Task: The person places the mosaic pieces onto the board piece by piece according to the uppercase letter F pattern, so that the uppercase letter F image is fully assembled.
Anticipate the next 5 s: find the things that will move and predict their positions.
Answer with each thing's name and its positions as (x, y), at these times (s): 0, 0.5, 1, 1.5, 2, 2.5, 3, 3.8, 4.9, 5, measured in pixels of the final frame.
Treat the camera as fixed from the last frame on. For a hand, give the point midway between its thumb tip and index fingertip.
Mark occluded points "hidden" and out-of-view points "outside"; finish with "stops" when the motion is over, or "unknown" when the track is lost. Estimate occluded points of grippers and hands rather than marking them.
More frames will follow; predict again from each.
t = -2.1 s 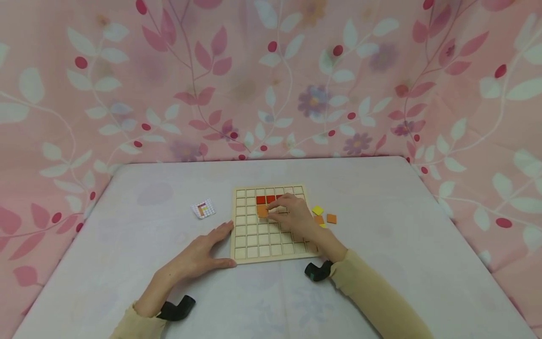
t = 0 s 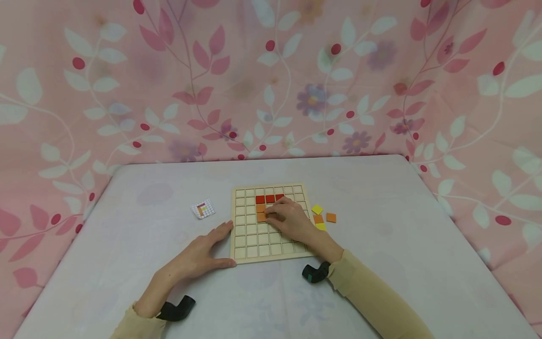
orange square tile: (331, 218) (331, 218) (331, 218) (331, 218) (331, 218) (331, 217) (332, 216) (326, 212) (270, 218) (267, 219)
right hand: (263, 218) (263, 218) (266, 215) (305, 206) (338, 211) (334, 218) (335, 218) (329, 215) (272, 219) (269, 220)

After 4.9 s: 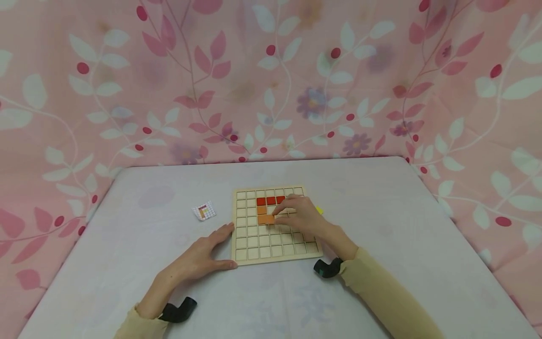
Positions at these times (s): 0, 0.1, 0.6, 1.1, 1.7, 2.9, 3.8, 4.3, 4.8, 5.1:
orange square tile: (270, 219) (267, 220) (264, 227) stops
orange square tile: (320, 221) (320, 221) (320, 221) (320, 221) (320, 221) (320, 221) (320, 221) (319, 220) (313, 216) (293, 221)
right hand: (272, 221) (270, 222) (265, 228) (264, 230) (264, 231) (326, 219) (321, 222) (322, 222) (316, 218) (296, 223)

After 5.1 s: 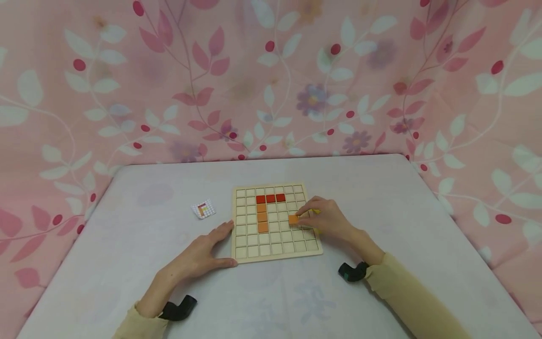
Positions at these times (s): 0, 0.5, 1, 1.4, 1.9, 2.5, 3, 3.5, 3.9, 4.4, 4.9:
orange square tile: (293, 219) (266, 229) (264, 235) stops
right hand: (296, 221) (267, 230) (265, 237) (265, 239) (265, 239) (271, 227) (309, 206) (323, 205) (322, 209) (319, 211) (318, 211)

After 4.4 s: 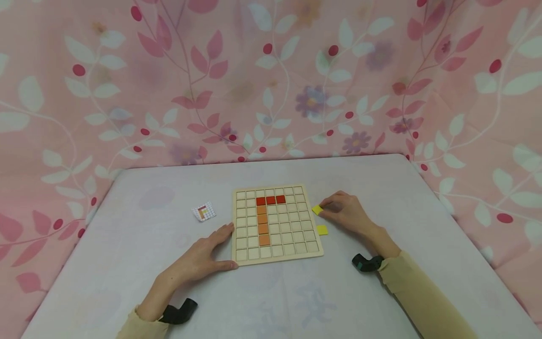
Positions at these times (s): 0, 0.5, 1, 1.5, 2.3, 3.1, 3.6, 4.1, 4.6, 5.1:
yellow square tile: (318, 209) (318, 209) (317, 210) (317, 209) (294, 209) (272, 219) stops
right hand: (319, 212) (318, 212) (319, 212) (319, 212) (296, 211) (272, 220) (273, 219) (273, 218) (280, 210) (322, 213)

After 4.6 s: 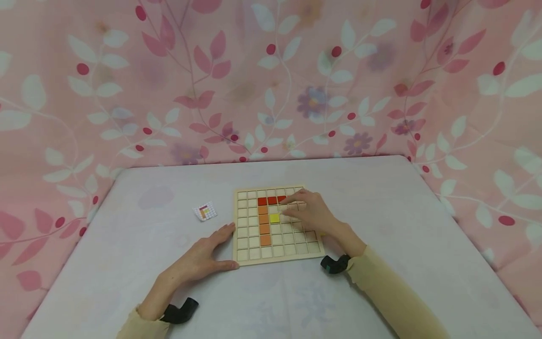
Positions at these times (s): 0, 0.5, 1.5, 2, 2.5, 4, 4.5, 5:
yellow square tile: (324, 231) (324, 231) (324, 230) (323, 226) (323, 224) (282, 220) stops
right hand: (282, 211) (323, 214) (325, 228) (326, 227) (325, 226) (285, 220) stops

